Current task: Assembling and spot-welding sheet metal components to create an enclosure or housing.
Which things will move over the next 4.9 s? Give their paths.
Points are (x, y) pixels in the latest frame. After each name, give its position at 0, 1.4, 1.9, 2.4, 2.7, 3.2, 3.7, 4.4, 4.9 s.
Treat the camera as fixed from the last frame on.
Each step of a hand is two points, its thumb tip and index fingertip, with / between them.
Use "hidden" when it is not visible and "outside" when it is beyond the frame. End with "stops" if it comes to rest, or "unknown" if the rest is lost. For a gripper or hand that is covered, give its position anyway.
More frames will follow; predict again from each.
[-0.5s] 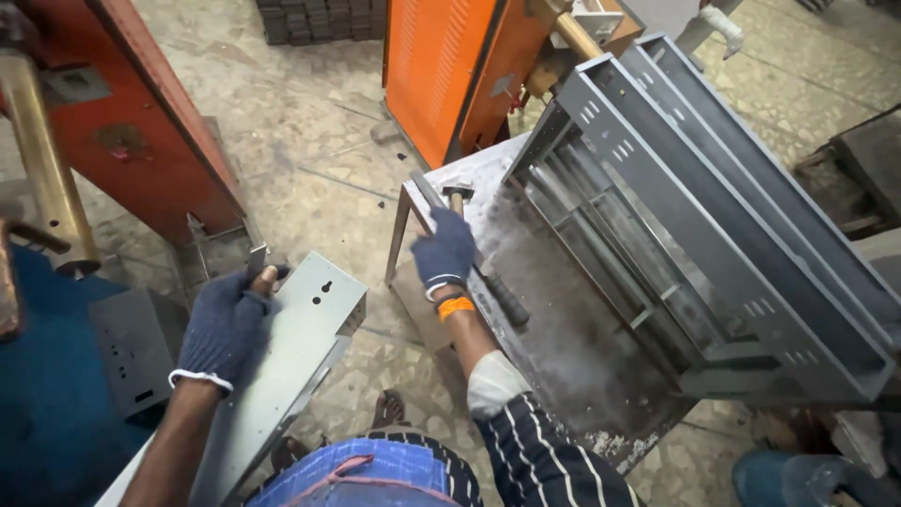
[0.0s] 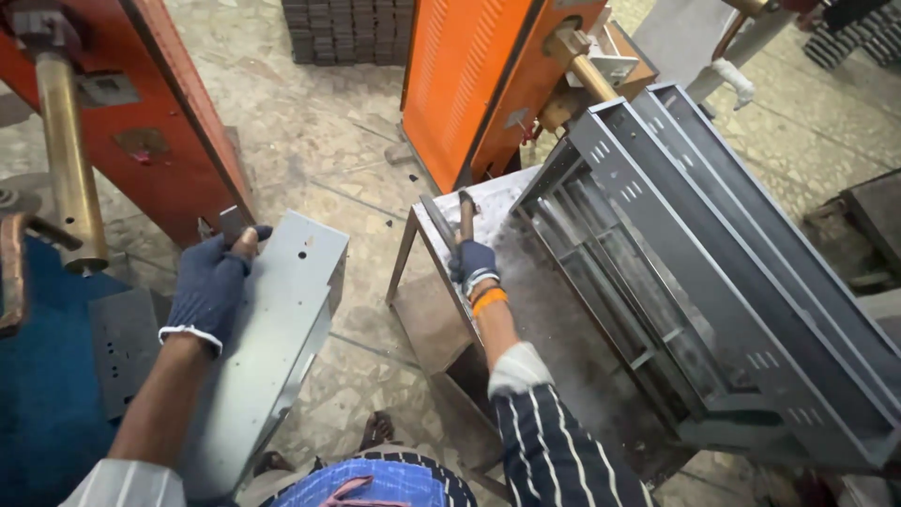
grey sheet metal enclosure frame: (268, 352) (234, 391) (215, 405) (216, 404) (207, 405) (216, 404) (174, 430) outside outside
hammer: (467, 232) (306, 361) (334, 339) (285, 362) (303, 345) (387, 290) (436, 247) (441, 257) (441, 257)
small flat metal strip: (231, 224) (134, 270) (94, 299) (102, 298) (78, 302) (99, 302) (70, 333) outside outside
left hand: (251, 236)/(262, 238) (164, 266)/(193, 271) (127, 289)/(162, 299) (127, 286)/(158, 294) (113, 289)/(147, 304) (135, 296)/(159, 315) (103, 328)/(120, 367) outside outside
right hand: (455, 239)/(457, 246) (298, 341)/(288, 362) (338, 310)/(322, 333) (304, 328)/(291, 351) (305, 315)/(289, 344) (379, 282)/(387, 282) (421, 270)/(441, 251) (98, 456)/(59, 379) outside

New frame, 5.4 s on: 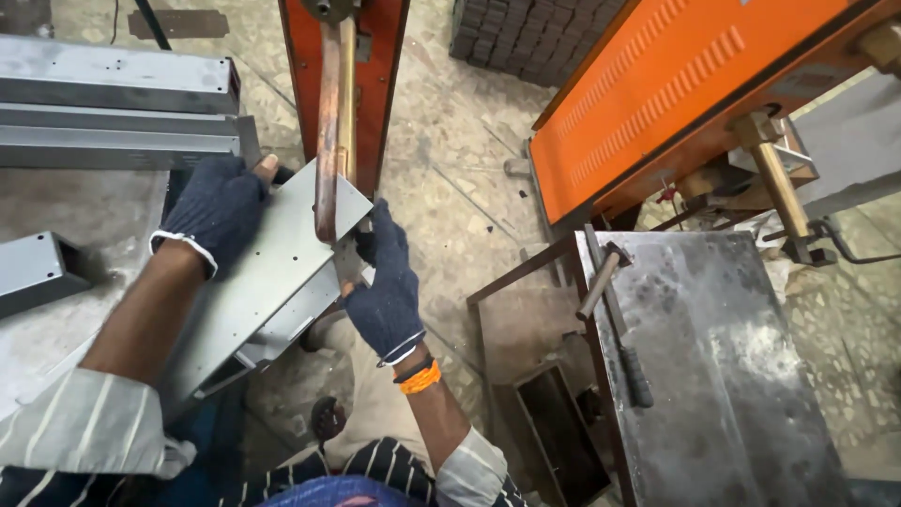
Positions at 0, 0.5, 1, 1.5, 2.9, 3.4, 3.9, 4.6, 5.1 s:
grey sheet metal enclosure frame: (260, 289) (252, 306) (175, 286) (166, 268) (323, 405) (561, 419) (716, 380) (807, 360) (839, 362)
small flat metal strip: (249, 141) (239, 152) (243, 135) hidden hidden hidden hidden (638, 287) (636, 288)
left hand: (271, 161)/(262, 193) (262, 174)/(247, 208) (257, 156)/(257, 176) (252, 155)/(245, 186) (459, 344)/(459, 348) (590, 258)/(565, 285) (656, 209)/(644, 183) (674, 243)/(654, 260) (652, 266)/(635, 283)
right hand: (352, 281)/(382, 202) (346, 281)/(378, 210) (332, 319)/(350, 237) (336, 322)/(355, 239) (449, 419)/(451, 402) (592, 486)/(610, 483) (744, 360)/(773, 366) (835, 309)/(865, 325) (848, 309)/(874, 316)

